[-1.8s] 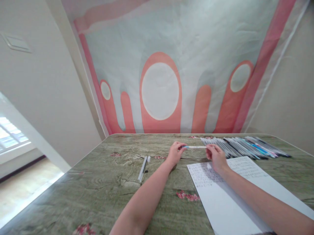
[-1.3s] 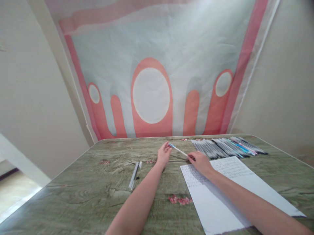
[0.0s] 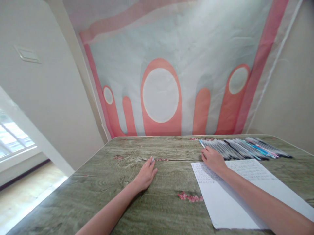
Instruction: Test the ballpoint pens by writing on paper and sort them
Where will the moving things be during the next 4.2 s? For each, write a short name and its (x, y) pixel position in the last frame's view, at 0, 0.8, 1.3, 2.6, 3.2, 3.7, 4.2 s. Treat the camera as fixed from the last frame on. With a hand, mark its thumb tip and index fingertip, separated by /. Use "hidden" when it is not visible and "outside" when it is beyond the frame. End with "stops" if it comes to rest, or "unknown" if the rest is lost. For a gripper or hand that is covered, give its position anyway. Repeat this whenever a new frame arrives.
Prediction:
clear pen barrel: (147, 167) (147, 167) (147, 167) (172, 147) (159, 146) (159, 146) (166, 146)
thin ink refill: (147, 169) (147, 169) (147, 169) (173, 145) (177, 149) stops
clear pen cap: (153, 159) (184, 151) (183, 152) hidden hidden hidden hidden
left hand: (157, 170)/(156, 162) (189, 159)/(187, 151) (176, 157)/(175, 157) (175, 148)/(173, 152) (163, 146)/(163, 145) (162, 147)/(162, 145) (167, 147)/(168, 147)
right hand: (204, 154)/(203, 154) (203, 154)/(201, 155) (187, 156)/(185, 157) (182, 162)/(178, 155) (188, 157)/(182, 153) (187, 157)/(182, 153) (186, 157)/(181, 149)

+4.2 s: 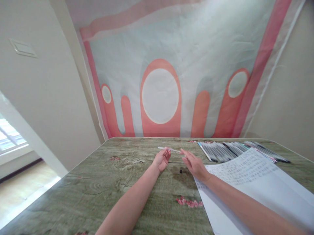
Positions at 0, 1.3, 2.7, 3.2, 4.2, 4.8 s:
clear pen barrel: (166, 149) (170, 152) (171, 153) (171, 153) (174, 153) (174, 153)
small black pen end plug: (181, 171) (186, 155) (185, 156) (184, 156) (186, 155) hidden
left hand: (166, 149)/(167, 149) (173, 153)/(173, 152) stops
right hand: (185, 160)/(180, 151) (186, 157)/(185, 156) (185, 158)/(185, 158) (186, 158)/(183, 156) (187, 157)/(186, 161) (186, 157)/(185, 156)

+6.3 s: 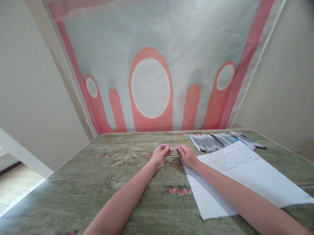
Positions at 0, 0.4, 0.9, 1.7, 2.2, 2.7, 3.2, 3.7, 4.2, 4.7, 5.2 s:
clear pen barrel: (166, 146) (164, 146) (167, 146) (195, 137) (217, 156) (219, 164) (218, 165) (218, 165) (221, 163) (205, 149) (197, 147)
small black pen end plug: (177, 148) (176, 148) (177, 150) (208, 152) (231, 154) (230, 158) (229, 160) (229, 159) (231, 157) hidden hidden
left hand: (169, 148)/(168, 146) (168, 148)/(168, 146) (169, 147)/(171, 148) (200, 195)/(196, 170) (200, 194)/(195, 170) (200, 194)/(195, 169) (200, 194)/(195, 169) (200, 194)/(195, 169) (200, 194)/(195, 169) (201, 196)/(195, 170) (190, 180)/(190, 169)
right hand: (179, 148)/(179, 154) (178, 149)/(178, 151) (180, 147)/(177, 148) (188, 137)/(185, 135) (203, 157)/(204, 158) (208, 168)/(211, 171) (208, 170)/(210, 173) (208, 169)/(211, 172) (208, 168)/(211, 171) (195, 149)/(197, 151) (189, 145)/(189, 146)

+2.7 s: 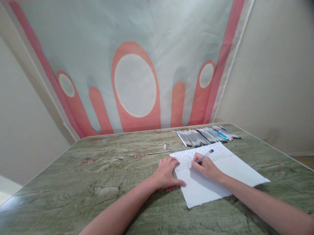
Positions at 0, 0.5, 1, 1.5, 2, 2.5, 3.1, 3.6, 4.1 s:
clear pen barrel: (203, 157) (202, 158) (202, 158) (204, 156) (190, 144) (184, 143) (184, 143) (183, 143) (177, 148)
left hand: (186, 188)/(182, 165) (186, 188)/(182, 165) (186, 188)/(181, 165) (186, 188)/(181, 165) (187, 190)/(181, 166) (177, 176)/(177, 165) (149, 158)/(148, 158) (152, 156)/(151, 157) (160, 152)/(160, 156)
right hand: (193, 162)/(196, 165) (193, 164)/(195, 166) (193, 163)/(196, 166) (193, 162)/(196, 164) (181, 145)/(183, 147) (176, 142)/(176, 143) (175, 142)/(176, 144) (175, 142)/(176, 144) (171, 149)/(169, 149)

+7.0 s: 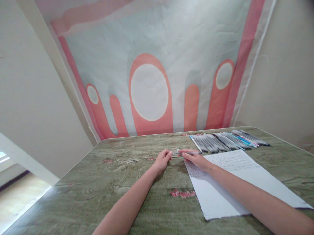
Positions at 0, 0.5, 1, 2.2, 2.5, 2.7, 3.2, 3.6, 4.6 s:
clear pen barrel: (189, 153) (194, 148) (191, 149) (188, 153) (188, 153) (188, 153) (191, 143) (192, 138) (194, 143)
small black pen end plug: hidden hidden (197, 154) (194, 160) (194, 160) (194, 160) (195, 148) hidden hidden
clear pen cap: (178, 151) (178, 150) (179, 143) (178, 145) (180, 145) (180, 145) (186, 138) (190, 136) (190, 136)
left hand: (172, 152)/(172, 157) (178, 151)/(177, 149) (176, 143)/(176, 142) (177, 142)/(177, 145) stops
right hand: (184, 155)/(179, 152) (193, 144)/(189, 145) (190, 148)/(185, 146) (187, 154)/(180, 152) (187, 154)/(180, 152) (187, 153)/(180, 153) (191, 145)/(188, 143) (190, 147)/(192, 145) (220, 140)/(224, 138)

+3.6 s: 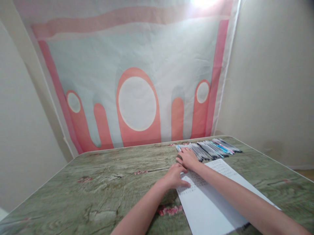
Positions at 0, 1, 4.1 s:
bunch of clear pens: (197, 151) (193, 152) (117, 161)
left hand: (190, 188)/(188, 174) (185, 173)/(186, 171) (123, 160)/(123, 158)
right hand: (177, 158)/(179, 156) (204, 150)/(207, 148) (181, 158)/(183, 151)

